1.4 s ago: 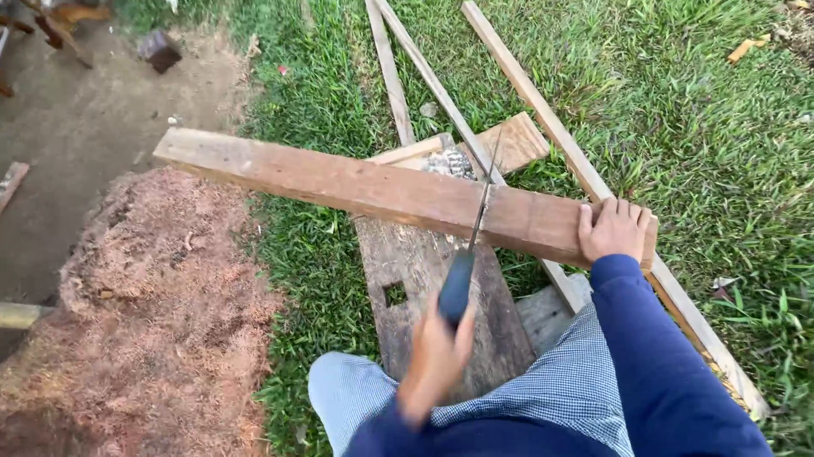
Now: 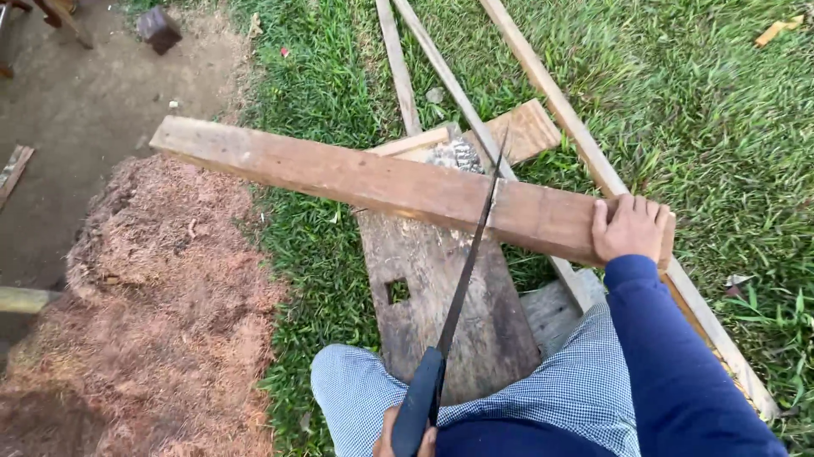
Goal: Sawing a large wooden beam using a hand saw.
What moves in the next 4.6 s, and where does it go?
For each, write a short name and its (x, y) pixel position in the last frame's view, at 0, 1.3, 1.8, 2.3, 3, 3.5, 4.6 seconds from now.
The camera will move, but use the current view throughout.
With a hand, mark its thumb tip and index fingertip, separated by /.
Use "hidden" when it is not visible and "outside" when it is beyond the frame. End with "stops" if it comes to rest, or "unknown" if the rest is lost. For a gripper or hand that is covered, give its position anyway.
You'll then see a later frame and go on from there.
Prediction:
hand saw with dark blue handle: (454, 315) (482, 243) (482, 236) (482, 241) (447, 336) (479, 233) (454, 325)
left hand: (437, 413)/(421, 395) (478, 314)/(459, 302) (483, 302)/(467, 294) (471, 321)/(458, 316) (420, 438)/(408, 434) (473, 299)/(458, 285) (437, 424)/(421, 407)

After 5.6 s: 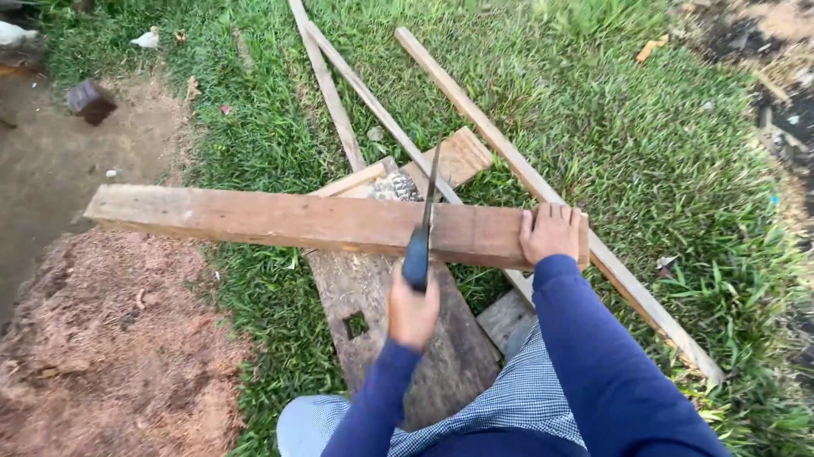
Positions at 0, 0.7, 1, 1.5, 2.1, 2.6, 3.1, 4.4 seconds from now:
hand saw with dark blue handle: (426, 222) (420, 266) (419, 251) (422, 254) (406, 352) (413, 252) (414, 225) (405, 349)
left hand: (428, 281)/(411, 268) (421, 361)/(405, 349) (420, 325)/(403, 314) (426, 341)/(416, 340) (409, 454)/(379, 432) (422, 317)/(406, 311) (425, 274)/(409, 270) (411, 441)/(391, 426)

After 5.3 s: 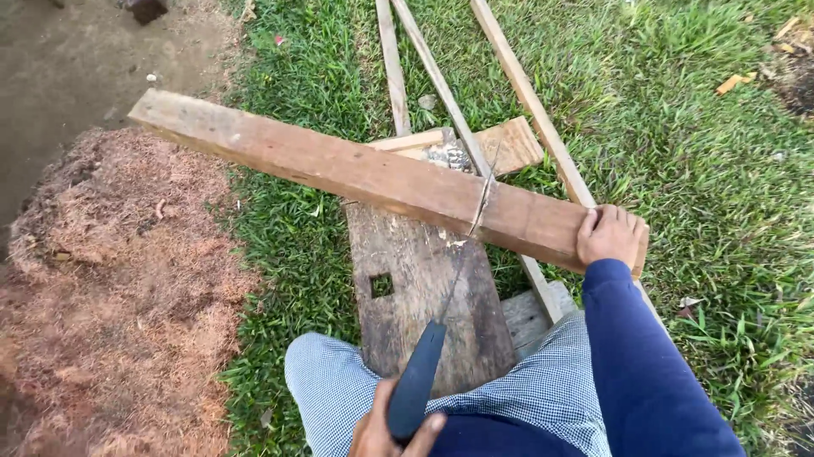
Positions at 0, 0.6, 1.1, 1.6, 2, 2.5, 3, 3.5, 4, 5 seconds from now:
hand saw with dark blue handle: (445, 311) (477, 232) (486, 201) (468, 248) (477, 216) (461, 253) (473, 245) (476, 249) (452, 255) (442, 273)
left hand: (435, 410)/(411, 371) (473, 294)/(451, 274) (488, 244)/(467, 236) (465, 308)/(442, 292) (473, 301)/(458, 292) (435, 386)/(425, 373) (427, 353)/(432, 335) (432, 355)/(432, 336) (425, 366)/(421, 350) (427, 371)/(416, 369)
right hand: (591, 211)/(601, 213) (591, 208)/(603, 209) (590, 212)/(603, 215) (585, 216)/(596, 219) (587, 215)/(598, 218) (581, 227)/(592, 231) (587, 243)/(599, 245) (592, 239)/(603, 243) (593, 224)/(610, 232) (602, 229)/(613, 238)

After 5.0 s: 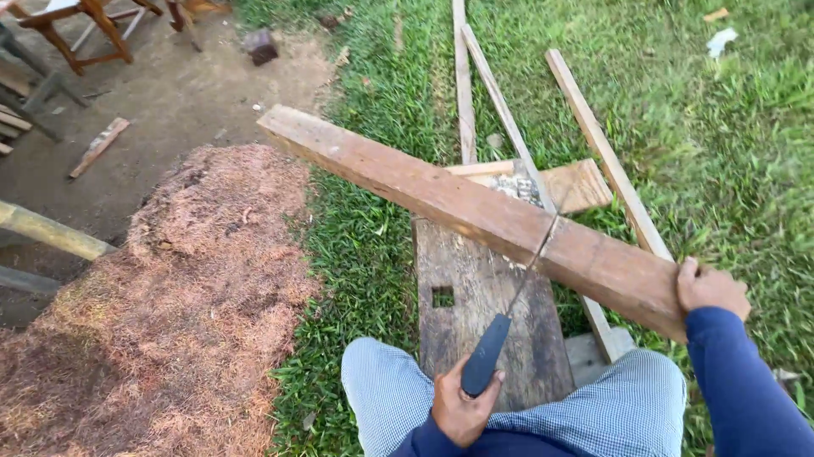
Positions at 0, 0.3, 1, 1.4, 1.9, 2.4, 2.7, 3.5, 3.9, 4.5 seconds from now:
hand saw with dark blue handle: (523, 282) (499, 323) (493, 289) (512, 294) (519, 298) (512, 311) (512, 316) (514, 299) (524, 286) (528, 290)
left hand: (501, 377)/(488, 375) (480, 420)/(461, 404) (474, 419)/(455, 420) (481, 424)/(465, 420) (490, 420)/(473, 415) (483, 434)/(468, 426) (483, 433)/(471, 425) (481, 400)/(472, 395) (494, 391)/(483, 390) (484, 396)/(479, 389)
right hand: (688, 263)/(699, 275) (688, 261)/(697, 272) (703, 262)/(714, 273) (710, 264)/(719, 273) (701, 260)/(708, 269) (697, 256)/(707, 270) (699, 255)/(709, 274) (622, 310)/(661, 251) (623, 297)/(656, 241) (630, 302)/(672, 244)

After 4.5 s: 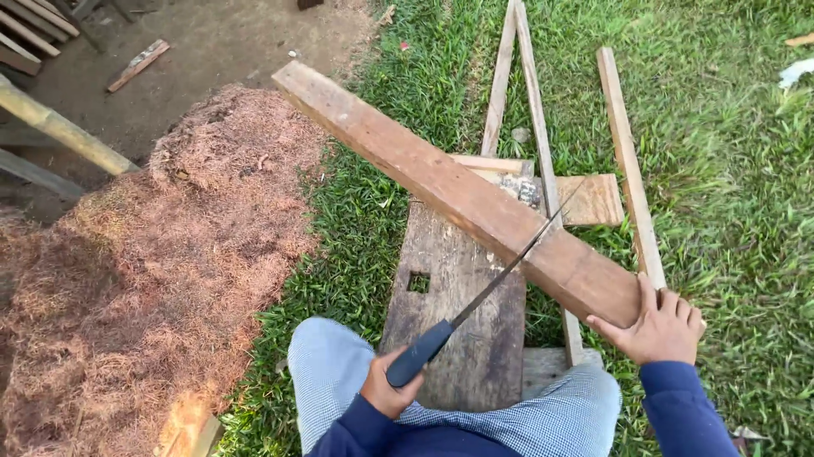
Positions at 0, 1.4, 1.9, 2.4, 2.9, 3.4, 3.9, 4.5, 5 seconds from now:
hand saw with dark blue handle: (490, 288) (517, 269) (516, 274) (469, 336) (537, 253) (520, 273) (486, 309) (534, 255) (514, 285)
left hand: (423, 376)/(421, 369) (489, 337)/(484, 327) (480, 339)/(478, 332) (424, 424)/(415, 402) (501, 317)/(497, 309) (488, 337)/(485, 333) (438, 396)/(434, 373) (499, 325)/(495, 317) (471, 358)/(468, 339)
right hand: (589, 321)/(644, 274) (601, 309)/(661, 263) stops

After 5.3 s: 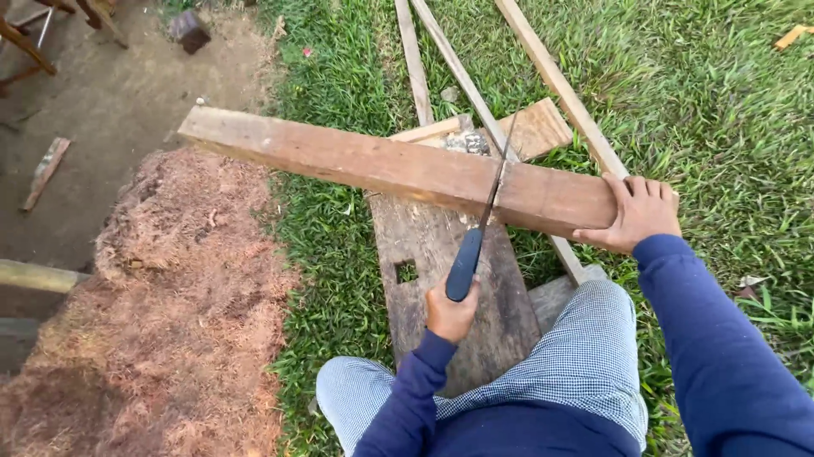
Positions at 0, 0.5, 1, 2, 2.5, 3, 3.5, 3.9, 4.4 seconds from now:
hand saw with dark blue handle: (487, 212) (484, 223) (485, 207) (465, 269) (493, 192) (452, 310) (501, 157) (500, 168) (469, 261)
left hand: (477, 279)/(468, 273) (475, 307)/(468, 303) (479, 298)/(472, 283) (449, 365)/(439, 351) (481, 276)/(474, 279) (431, 410)/(419, 388) (492, 215)/(487, 218) (491, 232)/(485, 233) (452, 346)/(445, 336)

